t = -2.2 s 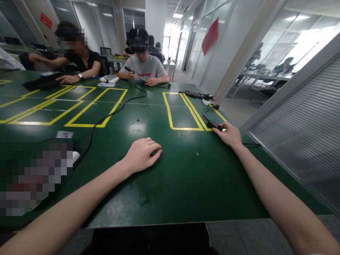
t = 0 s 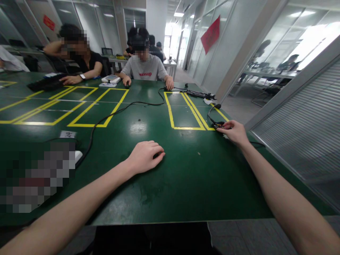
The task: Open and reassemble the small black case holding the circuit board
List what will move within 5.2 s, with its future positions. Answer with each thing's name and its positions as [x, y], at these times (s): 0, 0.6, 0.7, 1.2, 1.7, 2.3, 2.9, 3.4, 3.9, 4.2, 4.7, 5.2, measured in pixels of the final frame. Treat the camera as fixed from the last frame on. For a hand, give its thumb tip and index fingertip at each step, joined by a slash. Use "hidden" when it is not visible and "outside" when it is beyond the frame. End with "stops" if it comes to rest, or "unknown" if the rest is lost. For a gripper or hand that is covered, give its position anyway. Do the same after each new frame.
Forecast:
green circuit board with black power cord: [220, 126] [227, 127] [226, 128] [184, 145] [170, 161] [176, 153] [166, 151] [165, 151] [164, 151] [165, 152] [164, 149] [163, 160]
black plastic case lid: hidden hidden hidden [183, 142] [166, 157] [164, 145] [164, 141] stops
black plastic case base: [218, 128] [219, 129] [218, 129] [182, 152] [165, 163] stops
left hand: [163, 153]/[162, 155] [163, 154]/[162, 155] [163, 153]/[162, 155] [167, 159]/[168, 151] [166, 170]/[161, 161] [162, 160]/[161, 147] [160, 156]/[164, 144] [161, 155]/[162, 150] [156, 151]/[158, 152] [155, 152]/[157, 153] [155, 149]/[157, 149] [156, 159]/[156, 162]
right hand: [216, 129]/[221, 127] [222, 127]/[225, 126] [219, 129]/[224, 128] [184, 151]/[182, 144] [171, 168]/[167, 156] [179, 154]/[185, 152] [169, 154]/[177, 155] [167, 157]/[173, 153] [169, 156]/[166, 150] [170, 157]/[163, 150] [176, 149]/[176, 151] [174, 159]/[175, 161]

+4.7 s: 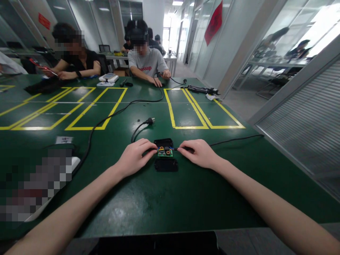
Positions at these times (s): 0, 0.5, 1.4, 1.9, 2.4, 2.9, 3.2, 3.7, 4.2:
green circuit board with black power cord: [165, 152] [164, 163] [166, 165] [163, 156] stops
black plastic case lid: [163, 142] [163, 142] [163, 142] [163, 142] [163, 142] [163, 142] [164, 147] stops
left hand: [155, 152]/[157, 152] [156, 163]/[157, 165] [156, 165]/[153, 168] [152, 157]/[152, 161] [151, 157]/[153, 159] [152, 159]/[156, 150] [156, 163]/[159, 140] [156, 163]/[160, 142] [157, 164]/[160, 145]
right hand: [177, 150]/[178, 152] [176, 161]/[177, 163] [177, 163]/[177, 165] [175, 157]/[174, 158] [175, 158]/[175, 159] [175, 149]/[170, 144] [173, 149]/[167, 139] [173, 151]/[170, 142] [172, 149]/[169, 142]

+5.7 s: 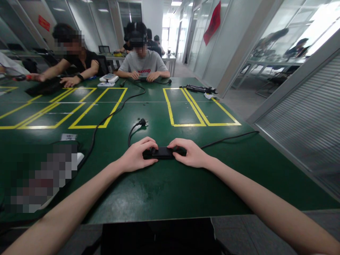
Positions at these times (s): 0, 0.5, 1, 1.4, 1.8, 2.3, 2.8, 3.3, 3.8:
left hand: [156, 159]/[158, 152] [156, 160]/[160, 150] [156, 160]/[160, 150] [157, 160]/[161, 150] [157, 160]/[161, 152] [158, 159]/[161, 154] [162, 158]/[162, 151] [163, 159]/[162, 152] [167, 158]/[165, 155]
right hand: [173, 154]/[168, 151] [171, 156]/[170, 150] [172, 158]/[169, 151] [173, 158]/[170, 151] [173, 158]/[171, 152] [172, 159]/[174, 155] [167, 158]/[170, 154] [167, 159]/[171, 156] [173, 152]/[171, 153]

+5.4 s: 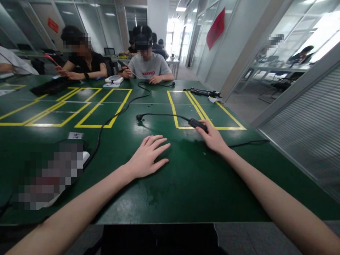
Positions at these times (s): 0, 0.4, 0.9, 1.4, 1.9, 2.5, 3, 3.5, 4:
green circuit board with black power cord: [198, 125] [207, 126] [217, 127] [226, 128] [229, 124] [225, 125] [227, 124] [225, 127] [171, 171]
black plastic case lid: [198, 124] [209, 124] [220, 125] [231, 126] hidden hidden hidden hidden hidden
black plastic case base: [198, 127] [207, 128] [217, 129] [226, 130] [224, 128] [224, 128] [224, 128] [216, 129] [169, 184]
left hand: [167, 159]/[171, 147] [167, 159]/[168, 154] [166, 160]/[169, 155] [165, 159]/[168, 155] [164, 160]/[168, 156] [165, 160]/[168, 156] [165, 161]/[168, 156] [165, 161]/[168, 156] [170, 168]/[164, 167]

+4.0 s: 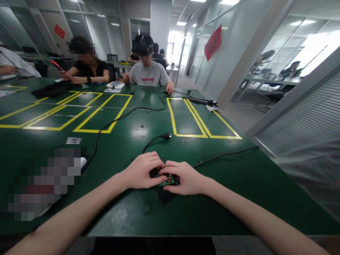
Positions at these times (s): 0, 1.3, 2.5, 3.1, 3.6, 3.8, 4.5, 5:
green circuit board with black power cord: [168, 179] [169, 162] [168, 164] [170, 172] [170, 174] [170, 174] [170, 171] [167, 165]
black plastic case base: [166, 194] [170, 175] [170, 175] [170, 175] [170, 175] [170, 175] [170, 174] [167, 168]
left hand: [167, 176]/[161, 175] [161, 165]/[164, 160] [157, 165]/[161, 162] [158, 175]/[160, 178] [158, 178]/[158, 180] [159, 178]/[159, 180] [160, 173]/[156, 178] [157, 167]/[156, 171]
right hand: [165, 189]/[159, 177] [166, 172]/[165, 162] [176, 166]/[176, 168] [180, 176]/[179, 179] [179, 177]/[179, 179] [179, 177]/[179, 179] [178, 180]/[181, 179] [175, 172]/[174, 171]

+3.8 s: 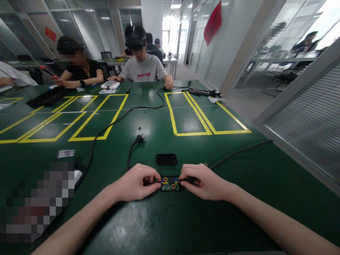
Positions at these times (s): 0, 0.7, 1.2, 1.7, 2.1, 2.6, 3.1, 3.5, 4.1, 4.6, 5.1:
green circuit board with black power cord: [170, 183] [170, 180] [167, 172] [168, 175] [168, 175] [168, 175] [169, 176] [170, 176] [171, 177] [174, 180] [174, 182]
black plastic case lid: [166, 159] [166, 159] [166, 159] [167, 159] [167, 163] [168, 171] [169, 173] [170, 173] [171, 175] [174, 178] [174, 179]
black plastic case base: [171, 188] [171, 183] [167, 175] [168, 178] [168, 178] [168, 178] [169, 179] [170, 179] [171, 181] [174, 183] [174, 184]
left hand: [160, 186]/[161, 187] [161, 179]/[157, 185] [157, 174]/[157, 176] [158, 164]/[159, 157] [157, 167]/[161, 163] [159, 180]/[160, 173] [164, 182]/[163, 179] [167, 182]/[163, 180] [172, 182]/[166, 174] [174, 186]/[169, 177] [175, 188]/[172, 176]
right hand: [182, 183]/[182, 185] [181, 185]/[184, 184] [178, 177]/[177, 176] [176, 163]/[172, 156] [177, 166]/[172, 163] [177, 177]/[173, 168] [175, 177]/[174, 175] [174, 178]/[175, 175] [173, 181]/[172, 174] [171, 187]/[178, 181] [172, 186]/[179, 181]

